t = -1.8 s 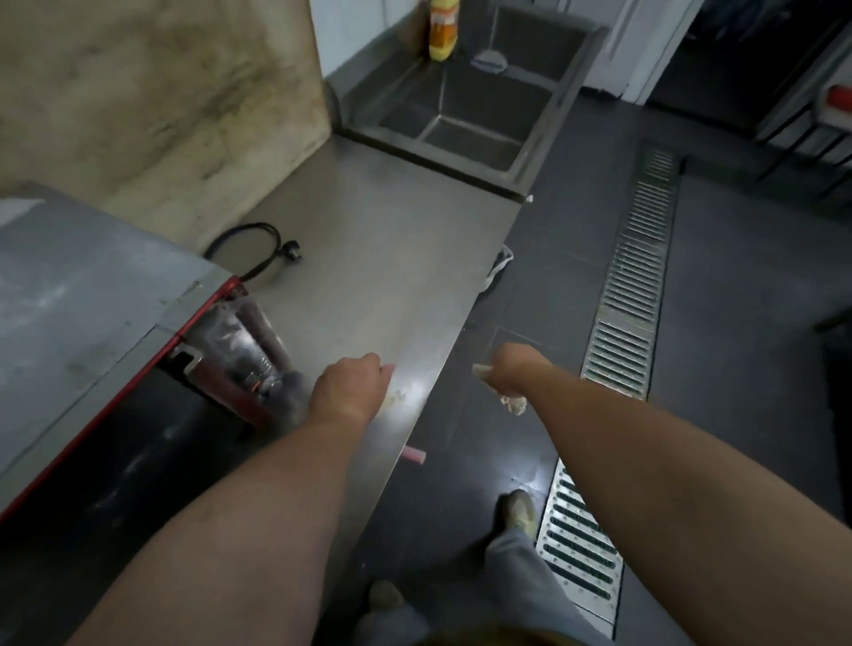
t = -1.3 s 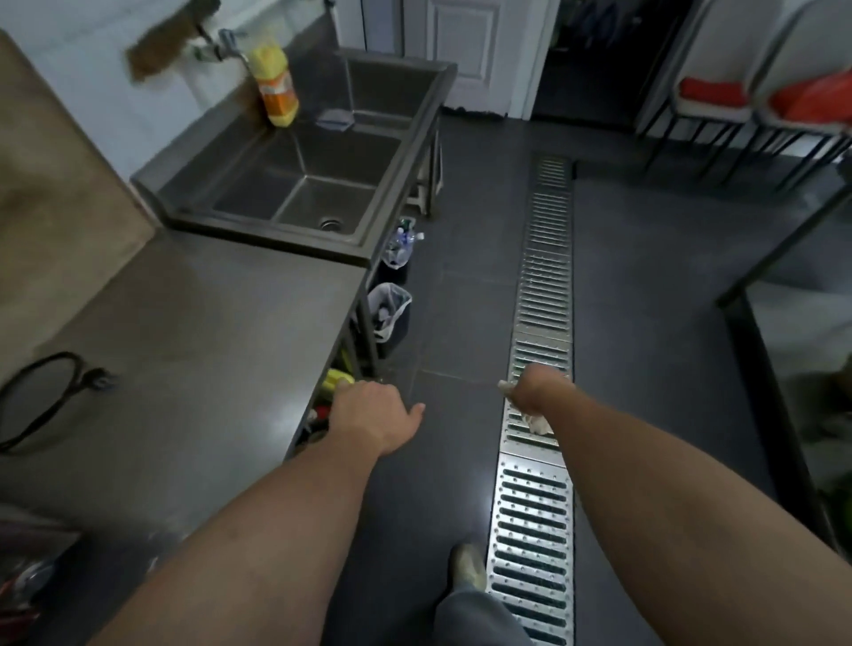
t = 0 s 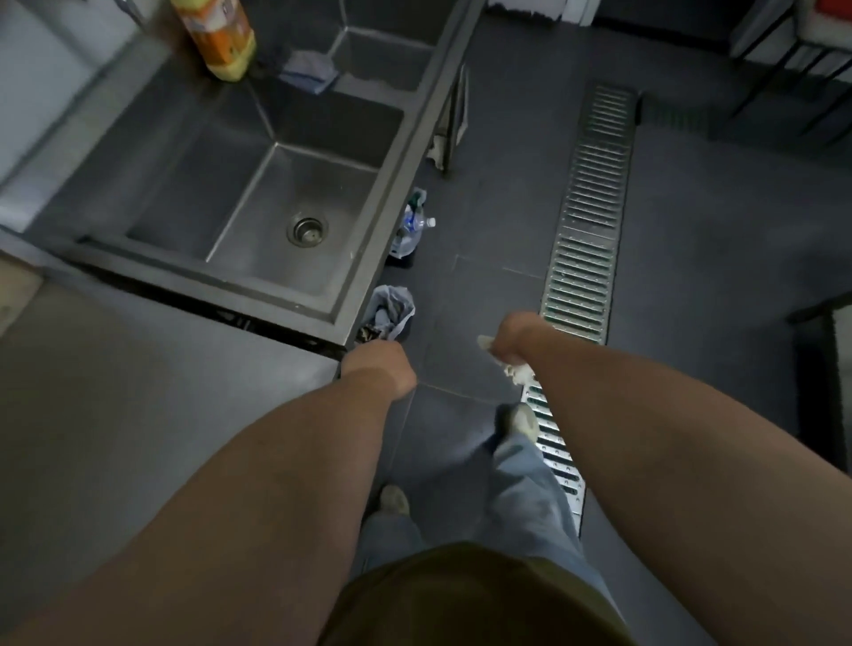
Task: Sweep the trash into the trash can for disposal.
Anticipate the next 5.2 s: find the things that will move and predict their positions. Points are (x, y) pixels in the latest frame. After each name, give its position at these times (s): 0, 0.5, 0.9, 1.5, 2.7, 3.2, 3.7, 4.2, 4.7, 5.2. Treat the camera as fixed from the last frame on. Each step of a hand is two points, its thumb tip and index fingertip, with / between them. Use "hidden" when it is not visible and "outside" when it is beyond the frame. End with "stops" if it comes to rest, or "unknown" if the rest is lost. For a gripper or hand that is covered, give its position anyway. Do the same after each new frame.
white paper towel: (507, 364) (519, 291) (495, 300) (441, 330) (426, 334) (440, 330) (435, 330) (433, 319) (431, 342) (439, 351)
small trash can with white liner and wrappers: (386, 314) (386, 314) (386, 314) (386, 314) (392, 315) (406, 313) (413, 313) (408, 324) (411, 343) (418, 351)
left hand: (396, 370)/(391, 369) (434, 328)/(407, 320) (417, 319)/(389, 309) (388, 342)/(366, 337) (372, 344)/(352, 327) (385, 339)/(365, 322) (387, 337)/(370, 315) (386, 348)/(369, 325) (386, 368)/(370, 348) (388, 373)/(371, 353)
right hand: (488, 337)/(509, 351) (503, 282)/(523, 292) (496, 298)/(505, 302) (450, 330)/(447, 331) (431, 336)/(430, 338) (444, 332)/(444, 334) (439, 331)/(437, 332) (436, 320)/(435, 323) (434, 343)/(432, 344) (442, 352)/(440, 353)

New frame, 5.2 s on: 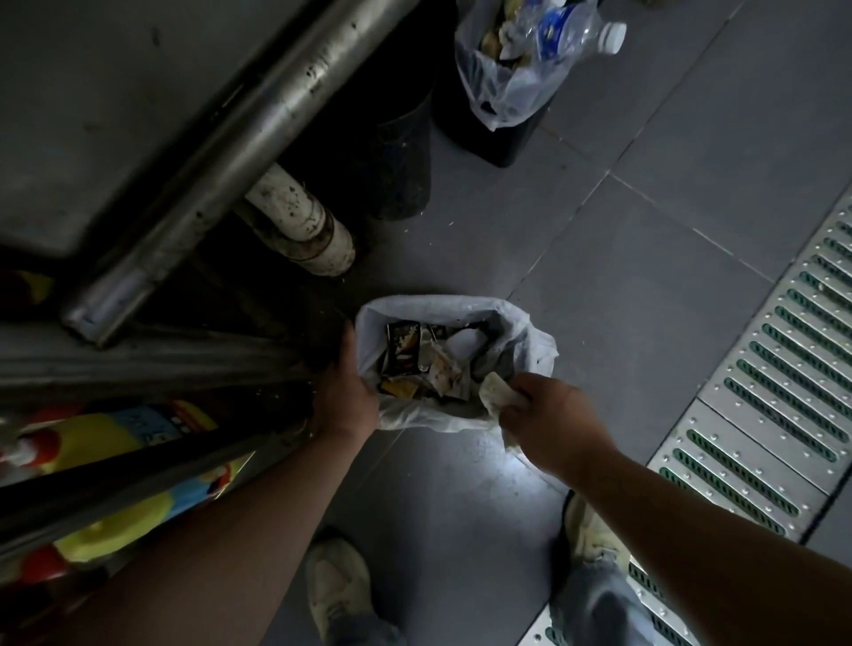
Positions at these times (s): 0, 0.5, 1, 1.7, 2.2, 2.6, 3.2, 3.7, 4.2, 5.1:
white paper towel: (499, 398) (525, 372) (559, 340) hidden hidden hidden hidden hidden hidden hidden
small trash can with white liner and wrappers: (450, 362) (466, 389) (474, 426) hidden hidden hidden hidden hidden hidden hidden
left hand: (367, 382)/(343, 324) (374, 391)/(366, 327) (334, 411)/(321, 327) unknown
right hand: (507, 404)/(501, 407) (530, 368)/(528, 381) (577, 355)/(568, 352) unknown

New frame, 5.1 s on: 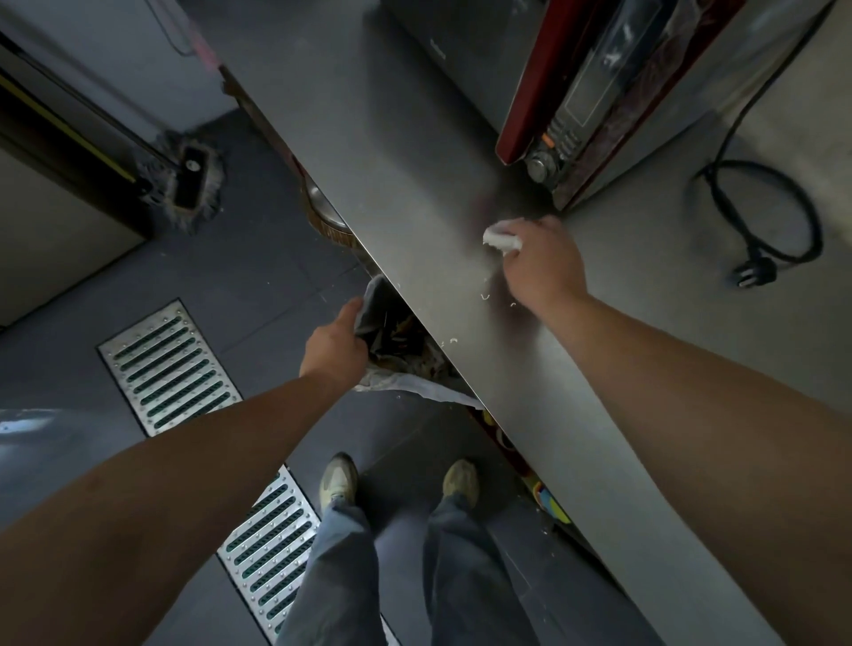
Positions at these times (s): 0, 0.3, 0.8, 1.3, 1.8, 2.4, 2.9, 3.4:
white paper towel: (503, 236) (401, 334) (507, 244) (378, 228) (469, 208) (539, 273) (402, 404) (470, 537)
small trash can with white liner and wrappers: (406, 350) (379, 338) (395, 351) (387, 341) (381, 340) (402, 365) (412, 382) (429, 511)
left hand: (349, 338)/(360, 298) (347, 339)/(358, 298) (334, 342)/(342, 301) (320, 333)/(328, 292) (312, 330)/(322, 291) (335, 352)/(348, 310) (360, 381)/(376, 338) (378, 452)/(410, 417)
right hand: (516, 252)/(504, 226) (416, 353)/(407, 327) (521, 259)/(514, 242) (387, 249)/(373, 226) (480, 222)/(473, 203) (543, 292)/(541, 268) (413, 412)/(415, 395) (477, 554)/(482, 542)

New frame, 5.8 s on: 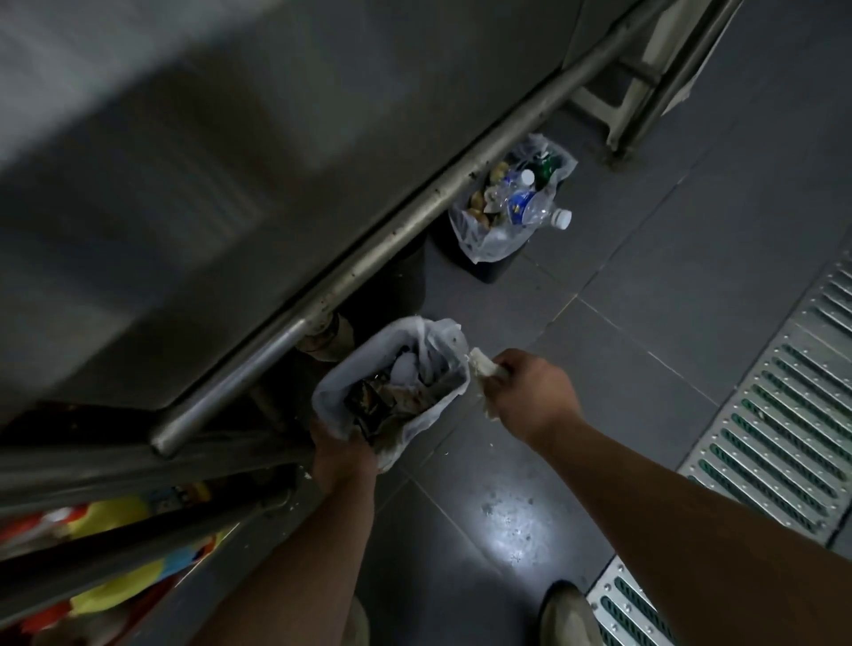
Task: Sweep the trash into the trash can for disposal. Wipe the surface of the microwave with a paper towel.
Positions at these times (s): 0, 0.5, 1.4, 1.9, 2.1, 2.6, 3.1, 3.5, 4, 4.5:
white paper towel: (485, 370) (485, 433) hidden hidden hidden hidden hidden hidden hidden hidden
small trash can with white liner and wrappers: (393, 388) (390, 406) (390, 406) (390, 406) hidden hidden hidden hidden hidden hidden
left hand: (353, 432)/(318, 421) (359, 508)/(333, 421) unknown
right hand: (491, 374)/(489, 382) (529, 439)/(509, 412) unknown

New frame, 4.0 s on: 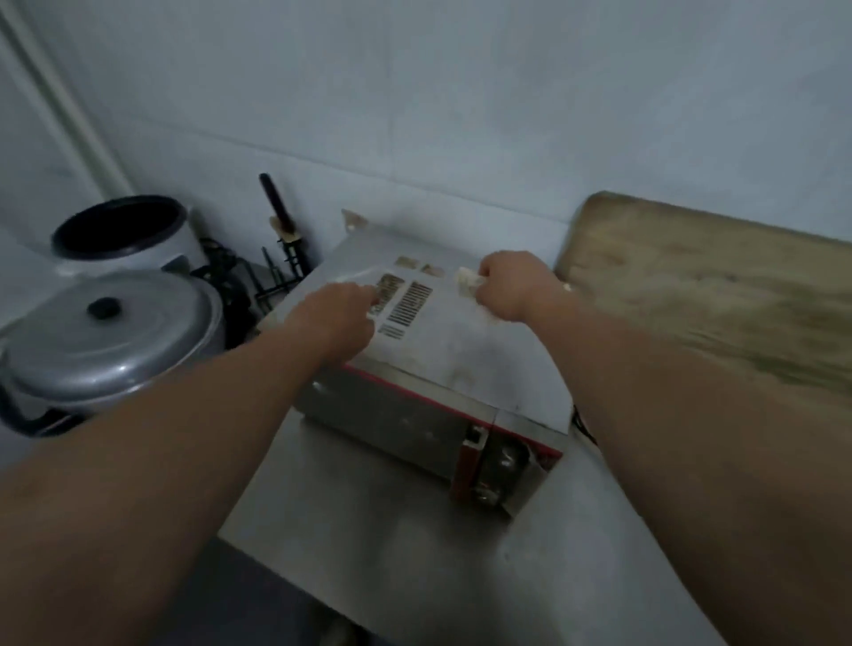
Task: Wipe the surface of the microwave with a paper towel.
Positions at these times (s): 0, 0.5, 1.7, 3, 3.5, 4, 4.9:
white paper towel: (470, 282) (483, 312) (476, 258) (516, 314) (525, 338) (530, 293) (513, 307)
left hand: (369, 314)/(376, 295) (431, 309)/(442, 293) (424, 294)/(432, 271) (436, 301)/(431, 270) stops
right hand: (483, 288)/(485, 288) (462, 336)/(483, 325) (460, 265)/(466, 275) (485, 329)/(509, 312) (489, 362)/(520, 337) (505, 303)/(513, 296) (472, 321)/(503, 303)

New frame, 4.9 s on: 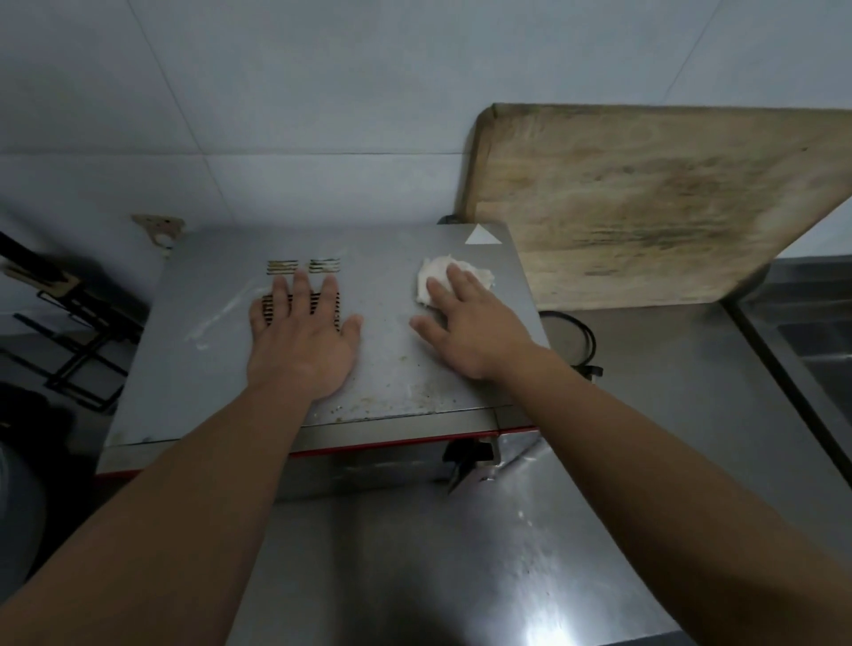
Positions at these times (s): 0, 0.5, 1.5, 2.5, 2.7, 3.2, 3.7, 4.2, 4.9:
white paper towel: (451, 280) (416, 395) (288, 357) (200, 265) (189, 302) (205, 294) (202, 245) (221, 339) (235, 231)
left hand: (354, 311)/(327, 270) (345, 312)/(333, 273) (222, 326)/(224, 287) (116, 378)/(136, 373) (139, 347)/(105, 282) (271, 328)/(264, 282) (274, 264)/(250, 233) (233, 349)/(203, 297) (296, 244)/(266, 216)
right hand: (415, 317)/(433, 277) (389, 459)/(394, 386) (256, 406)/(267, 347) (175, 295)/(193, 279) (180, 327)/(173, 303) (370, 296)/(382, 267) (372, 289)/(383, 265) stops

